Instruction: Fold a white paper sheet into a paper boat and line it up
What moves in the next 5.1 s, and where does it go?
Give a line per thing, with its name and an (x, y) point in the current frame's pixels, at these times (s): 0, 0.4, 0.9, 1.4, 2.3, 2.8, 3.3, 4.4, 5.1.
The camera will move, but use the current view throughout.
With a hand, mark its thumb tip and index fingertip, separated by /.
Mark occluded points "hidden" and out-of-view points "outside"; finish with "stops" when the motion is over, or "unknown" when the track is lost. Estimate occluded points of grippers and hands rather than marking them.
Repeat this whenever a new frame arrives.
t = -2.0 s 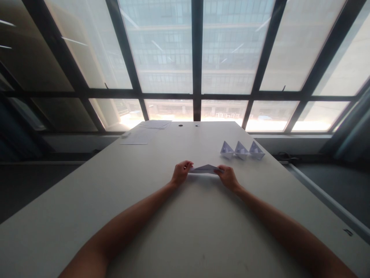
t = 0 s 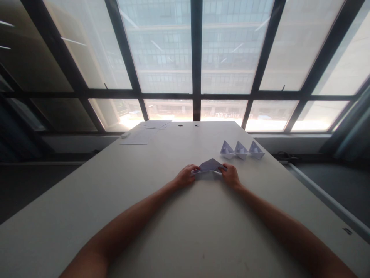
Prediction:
white paper being folded into a boat: (210, 166) (209, 166) (206, 170) (206, 168) (204, 167) (201, 165) (201, 165) (202, 166) (200, 164)
left hand: (194, 177)/(200, 170) (195, 169)/(196, 169) (194, 171)/(197, 173) (196, 171)/(198, 172) (194, 168)/(196, 168) (191, 167)/(194, 166) (192, 167)/(194, 166) (193, 168)/(195, 167) (191, 166)/(192, 165)
right hand: (219, 167)/(219, 170) (218, 168)/(218, 171) (217, 169)/(216, 171) (215, 171)/(216, 174) (218, 164)/(215, 170) (216, 168)/(215, 170) (218, 172)/(217, 171) (215, 173)/(216, 172) (213, 175)/(210, 169)

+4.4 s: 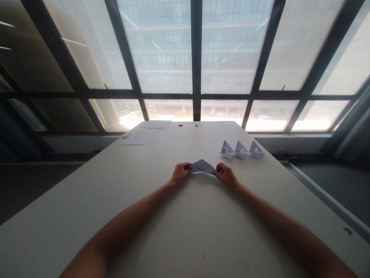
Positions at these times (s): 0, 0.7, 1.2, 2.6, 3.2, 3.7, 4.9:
right hand: (215, 172)/(216, 172) (214, 175)/(210, 169) (216, 168)/(214, 169) (216, 172)/(216, 170) (215, 171)/(215, 172) (215, 172)/(215, 175) (216, 166)/(215, 164)

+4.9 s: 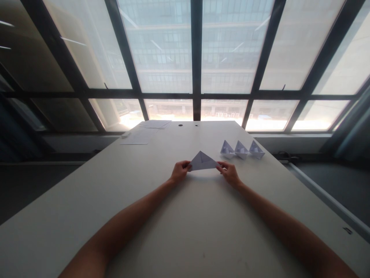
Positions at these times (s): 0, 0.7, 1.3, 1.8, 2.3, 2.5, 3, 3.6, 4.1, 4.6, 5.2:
white paper being folded into a boat: (202, 161) (203, 164) (205, 171) (208, 174) (203, 182) (204, 181) (205, 178) (204, 179) (203, 176) stops
left hand: (193, 166)/(194, 165) (194, 165)/(196, 167) (195, 171)/(200, 169) (197, 181)/(208, 176) (200, 184)/(209, 176) (200, 184)/(209, 176) (201, 183)/(209, 176) (200, 181)/(207, 173) (198, 181)/(206, 174) stops
right hand: (216, 166)/(215, 164) (217, 166)/(218, 173) (220, 169)/(218, 170) (219, 170)/(218, 172) (207, 178)/(204, 174) (208, 176)/(207, 169) (211, 174)/(213, 166) (207, 180)/(206, 169) (197, 199)/(197, 180) (198, 207)/(191, 192) (198, 199)/(192, 184)

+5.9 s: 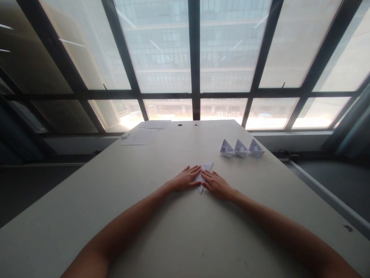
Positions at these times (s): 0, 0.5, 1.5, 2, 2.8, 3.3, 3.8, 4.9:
left hand: (201, 184)/(203, 169) (202, 183)/(203, 169) (201, 186)/(209, 176) unknown
right hand: (201, 184)/(200, 173) (206, 177)/(207, 169) (207, 175)/(208, 167) (211, 172)/(213, 165) (209, 175)/(209, 167) (209, 175)/(209, 168) (211, 173)/(211, 173) (209, 178)/(206, 174)

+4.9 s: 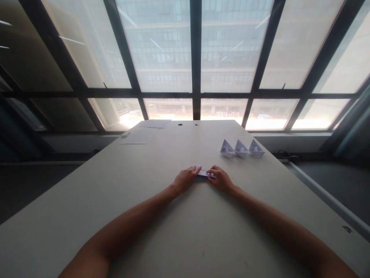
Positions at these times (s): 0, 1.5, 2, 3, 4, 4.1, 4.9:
white paper being folded into a boat: (203, 174) (203, 175) (205, 177) (204, 178) (203, 182) (203, 182) (206, 183)
left hand: (195, 174)/(201, 168) (195, 175)/(202, 167) (201, 180)/(205, 171) (205, 183)/(206, 169) (203, 180)/(204, 168) (202, 179)/(203, 168) (203, 182)/(210, 176)
right hand: (209, 178)/(206, 174) (214, 172)/(207, 169) (211, 182)/(203, 171) (205, 182)/(203, 170) (206, 182)/(200, 173) (206, 182)/(200, 173) (208, 177)/(207, 168)

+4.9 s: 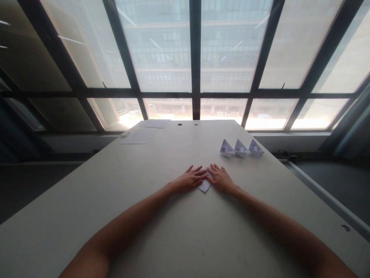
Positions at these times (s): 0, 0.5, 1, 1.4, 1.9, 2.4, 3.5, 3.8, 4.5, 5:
white paper being folded into a boat: (205, 183) (206, 184) (207, 183) (206, 181) (199, 179) (206, 180) (204, 175) stops
left hand: (203, 182)/(210, 175) (203, 185)/(212, 178) (203, 187)/(212, 181) (202, 180)/(206, 171) (197, 172)/(201, 171) (203, 185)/(209, 173) (201, 177)/(205, 173) (200, 173)/(202, 173) (197, 170)/(199, 169) (195, 171)/(199, 163)
right hand: (207, 177)/(207, 168) (211, 175)/(207, 168) (211, 175)/(207, 169) (211, 174)/(206, 169) (207, 181)/(199, 178) (211, 177)/(202, 171) (207, 180)/(206, 178) (212, 173)/(209, 175) (212, 172)/(209, 168) (213, 173)/(210, 172)

